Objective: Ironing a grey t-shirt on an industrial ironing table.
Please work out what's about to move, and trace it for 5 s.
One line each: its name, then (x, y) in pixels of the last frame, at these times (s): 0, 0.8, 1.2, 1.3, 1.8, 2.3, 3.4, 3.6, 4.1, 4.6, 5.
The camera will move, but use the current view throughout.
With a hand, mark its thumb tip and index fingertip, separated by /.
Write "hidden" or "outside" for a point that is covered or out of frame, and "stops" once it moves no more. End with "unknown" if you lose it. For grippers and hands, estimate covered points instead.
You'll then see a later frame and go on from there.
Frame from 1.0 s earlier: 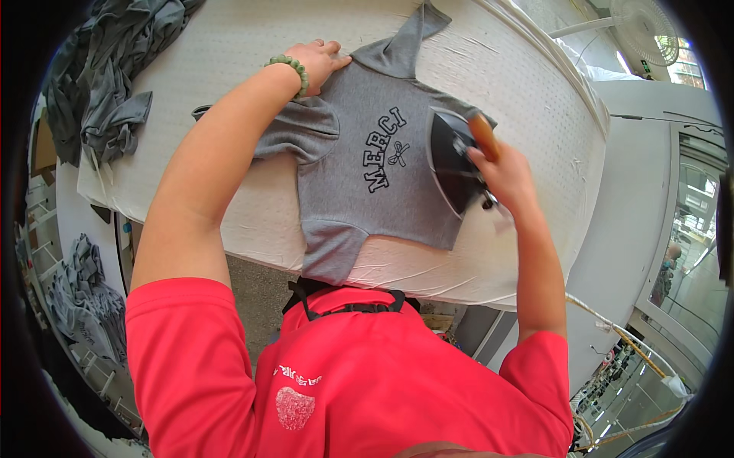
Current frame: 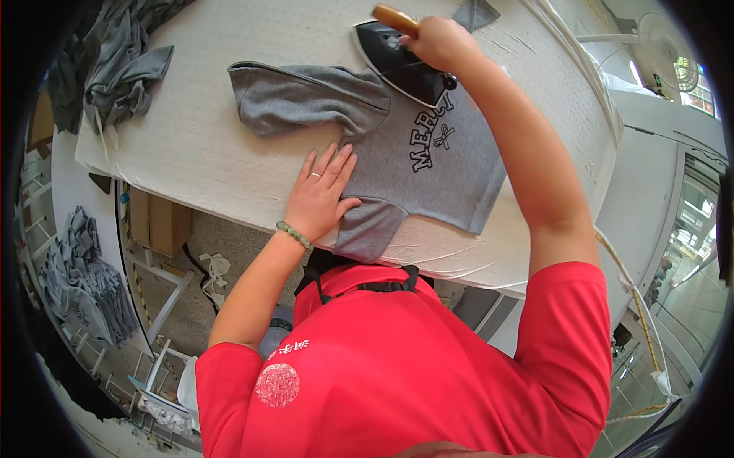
black steam iron with wooden handle: (401, 60) (346, 194) (378, 170) (375, 170) (386, 186) (489, 234) (492, 168) (510, 133) (490, 95) (518, 139) (518, 147)
grey hooded MERCI shirt: (411, 147) (426, 125) (426, 124) (426, 121) (417, 128) (412, 142) (438, 128) stops
left hand: (353, 192)/(357, 159) (358, 253)/(354, 257) (358, 254)/(353, 260) (359, 255)/(355, 262) (360, 263)/(352, 265) (314, 248)/(302, 248) (507, 131)/(520, 127) (513, 101)/(522, 99) (453, 45)/(469, 41) (455, 46)/(473, 41) (486, 144)/(503, 117)
right hand: (404, 44)/(427, 43) (362, 199)/(370, 170) (382, 165)/(399, 154) (384, 162)/(401, 152) (391, 185)/(404, 170) (500, 235)/(509, 221) (491, 196)/(501, 177) (511, 147)/(524, 139) (496, 101)/(505, 101) (531, 137)/(535, 148) (532, 143)/(536, 152)

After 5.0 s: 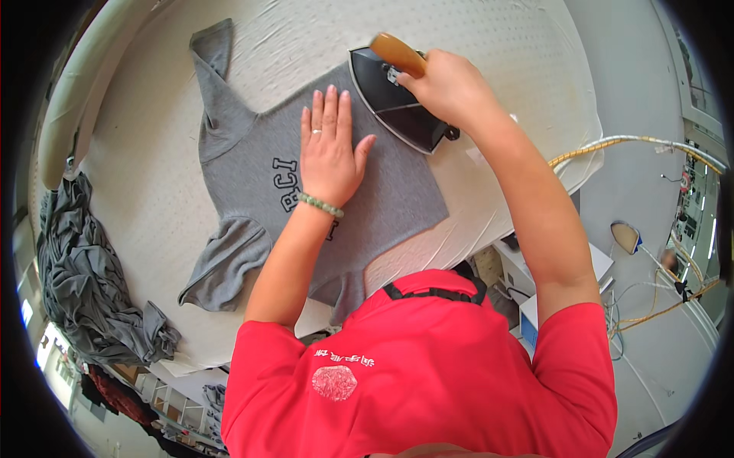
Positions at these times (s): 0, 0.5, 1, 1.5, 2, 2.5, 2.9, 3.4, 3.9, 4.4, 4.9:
black steam iron with wooden handle: (399, 96) (451, 175) (435, 193) (405, 202) (446, 103) (466, 101) (468, 99) (443, 160) (315, 232) (495, 145) (524, 206)
grey hooded MERCI shirt: (304, 183) (304, 183) (304, 183) (304, 183) (313, 179) (293, 214) (303, 207) (309, 207) (314, 210) (301, 194) (358, 296)
left hand: (364, 136)/(347, 95) (384, 143)/(368, 101) (379, 111)/(395, 97) (384, 103)/(389, 91) (341, 55)/(337, 42) (273, 240)/(280, 227) (297, 283)/(275, 281) (282, 199)/(260, 206) (282, 219)/(278, 224) (307, 267)/(309, 265) (373, 347)/(379, 344)
right hand: (406, 77)/(427, 73) (468, 179)/(478, 154) (455, 218)/(462, 175) (420, 233)/(417, 196) (457, 89)/(469, 87) (479, 82)/(488, 85) (473, 73)/(481, 79) (438, 128)/(452, 116) (311, 188)/(318, 175) (500, 127)/(507, 114) (344, 238)/(331, 229)

